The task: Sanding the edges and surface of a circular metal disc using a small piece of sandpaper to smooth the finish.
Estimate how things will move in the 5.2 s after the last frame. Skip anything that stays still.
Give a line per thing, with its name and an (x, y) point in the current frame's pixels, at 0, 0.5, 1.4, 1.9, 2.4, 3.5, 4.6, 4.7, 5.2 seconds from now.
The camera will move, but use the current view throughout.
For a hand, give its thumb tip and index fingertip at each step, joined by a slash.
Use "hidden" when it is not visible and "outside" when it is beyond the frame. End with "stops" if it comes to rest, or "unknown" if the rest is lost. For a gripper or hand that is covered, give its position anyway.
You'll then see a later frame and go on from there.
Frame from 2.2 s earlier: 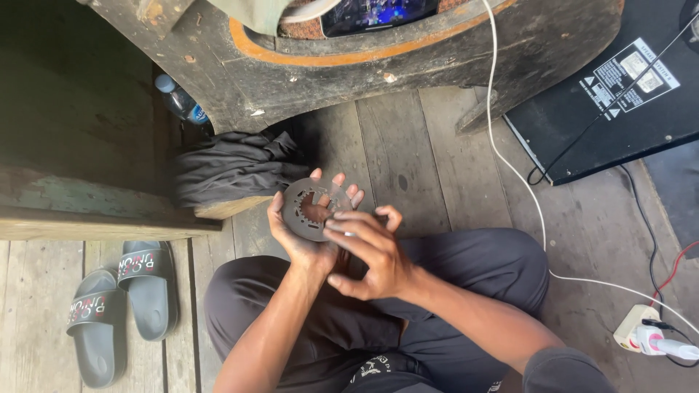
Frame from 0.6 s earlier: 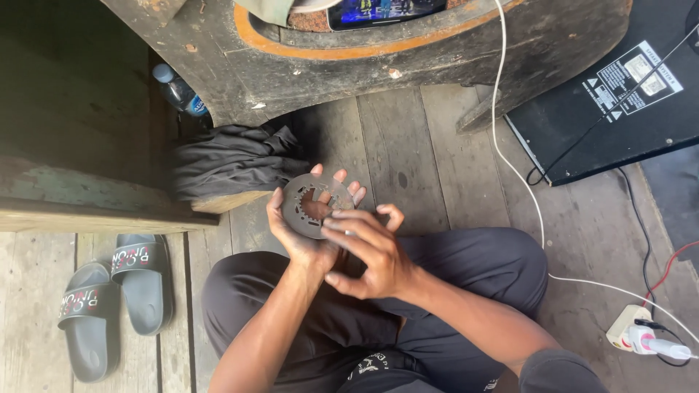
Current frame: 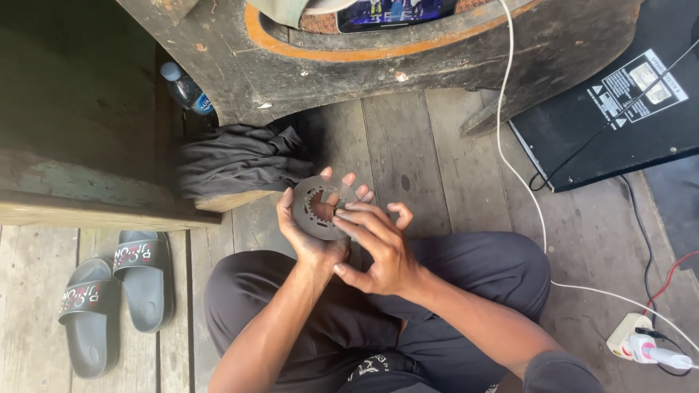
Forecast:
right hand: (330, 269)/(332, 220) (327, 266)/(331, 222) (325, 279)/(325, 231) (334, 270)/(333, 227) (337, 253)/(341, 213) (349, 229)/(345, 229) (347, 225)/(346, 225) (347, 227)/(344, 224) (346, 220)/(345, 220)

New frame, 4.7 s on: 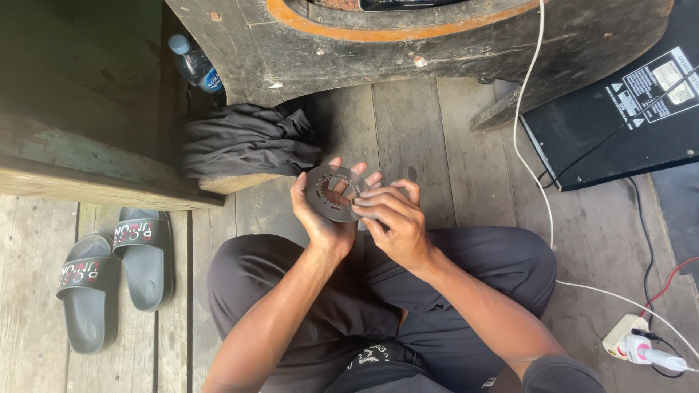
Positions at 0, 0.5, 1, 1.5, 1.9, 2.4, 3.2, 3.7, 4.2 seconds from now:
right hand: (354, 212)/(351, 209) (354, 206)/(352, 205) (357, 200)/(352, 202) (366, 204)/(357, 193) (354, 220)/(346, 215) (344, 248)/(349, 211) (345, 260)/(347, 213) (357, 258)/(356, 205) (356, 263)/(352, 209)

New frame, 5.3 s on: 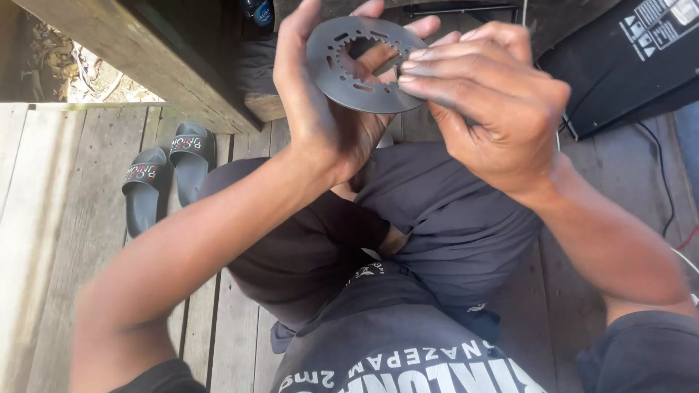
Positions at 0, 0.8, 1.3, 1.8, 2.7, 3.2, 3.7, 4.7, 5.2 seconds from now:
round metal disc with toothed center hole: (369, 63) (445, 38) (424, 91) (424, 90) (425, 119) (416, 118) (416, 127) (422, 129) (414, 125)
small gray piece of sandpaper: (401, 71) (485, 55) (457, 101) (469, 118) (452, 142) (457, 129) (461, 116) (460, 122) (460, 124)
left hand: (306, 10)/(375, 5) outside (362, 37)/(441, 15) (381, 45)/(441, 22) (407, 76)/(435, 83) (389, 78)/(413, 75) (388, 88)/(411, 88) (396, 79)/(414, 103) (387, 80)/(403, 101)
right hand: (413, 85)/(405, 86) (500, 69)/(491, 96) (469, 121)/(456, 119) (473, 141)/(469, 121) (466, 159)/(452, 167) (446, 198)/(443, 153) (466, 149)/(446, 147) (472, 145)/(473, 135) (446, 154)/(448, 142)

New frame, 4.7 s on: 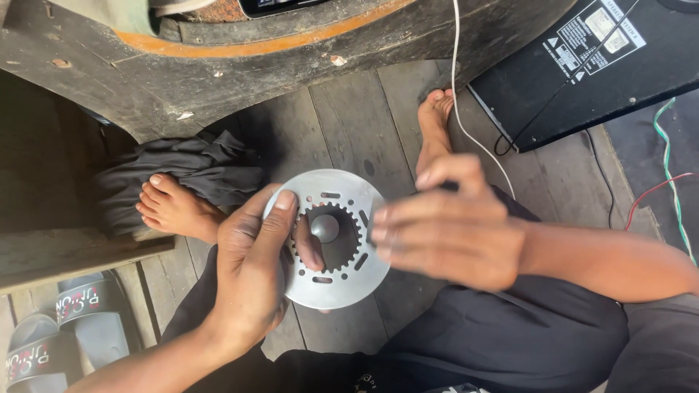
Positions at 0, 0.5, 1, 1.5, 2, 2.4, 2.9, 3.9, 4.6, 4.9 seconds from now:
small gray piece of sandpaper: (367, 212) (368, 212) (369, 217) (370, 223) (370, 229) (379, 236) (374, 231) (355, 240) (365, 235) (367, 236)
right hand: (380, 247)/(378, 238) (364, 245)/(360, 236) (371, 260)/(365, 263) (374, 270)/(367, 272) (382, 248)/(375, 254) (382, 254)/(380, 257) (381, 267)/(377, 264) (375, 272)/(369, 272) (376, 270)/(370, 267) (376, 267)/(374, 269)

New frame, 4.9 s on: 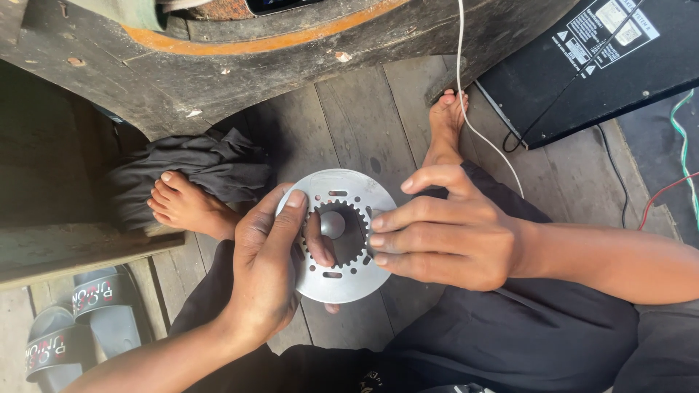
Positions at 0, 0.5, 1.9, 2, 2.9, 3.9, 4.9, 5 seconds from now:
round metal disc with toothed center hole: (335, 236) (338, 236) (341, 236) (339, 237) (332, 234) (333, 236) (290, 223) (292, 223)
small gray piece of sandpaper: (372, 227) (358, 231) (399, 217) (396, 224) (378, 221) (379, 230) (450, 197) (458, 193)
left hand: (295, 197)/(321, 207) (298, 198)/(325, 205) (301, 203)/(326, 205) (299, 204)/(323, 209) (292, 206)/(318, 201) (295, 210)/(320, 205) (238, 204)/(266, 184) (236, 205)/(265, 184)
right hand: (381, 258)/(380, 259) (375, 255)/(371, 255) (394, 258)/(402, 263) (399, 255)/(407, 261) (397, 257)/(379, 254) (397, 259)/(381, 262) (457, 233)/(453, 233) (447, 208)/(474, 211)

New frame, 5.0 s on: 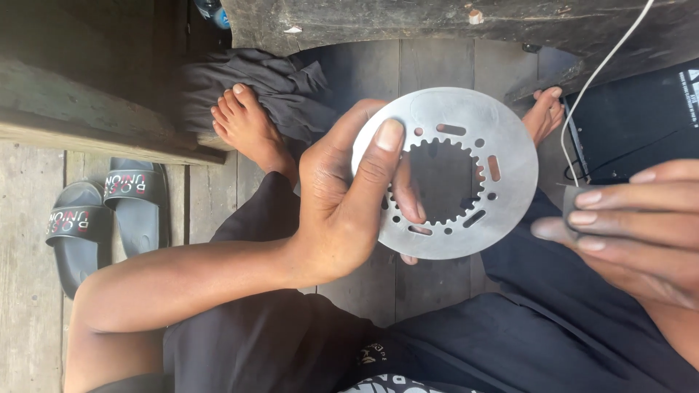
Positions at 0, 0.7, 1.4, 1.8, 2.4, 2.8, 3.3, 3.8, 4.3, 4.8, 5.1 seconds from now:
round metal disc with toothed center hole: (443, 176) (452, 194) (446, 190) (443, 189) (444, 190) (445, 190) (451, 203) (456, 205) (486, 224) (445, 231) (438, 227)
small gray piece of sandpaper: (577, 207) (556, 196) (613, 172) (617, 149) (566, 166) (527, 192) (535, 201) (524, 184) (539, 199) (501, 223) (494, 243)
left hand: (393, 133)/(421, 121) (421, 161)/(441, 155) (415, 156)/(434, 150) (411, 153)/(430, 151) (413, 151)/(427, 154) (417, 153)/(432, 151) (432, 175)/(446, 170) (443, 175)/(455, 177) (485, 190)/(491, 199) (439, 201)/(446, 205) (431, 189)/(441, 199)
right hand: (547, 219)/(599, 232) (539, 219)/(560, 205) (643, 218)/(619, 152) (675, 155)/(599, 142) (591, 189)/(577, 153) (509, 222)/(550, 183) (505, 211)/(553, 142) (498, 190)/(527, 198) (504, 221)/(522, 179) (477, 245)/(489, 150) (476, 249)/(523, 119)

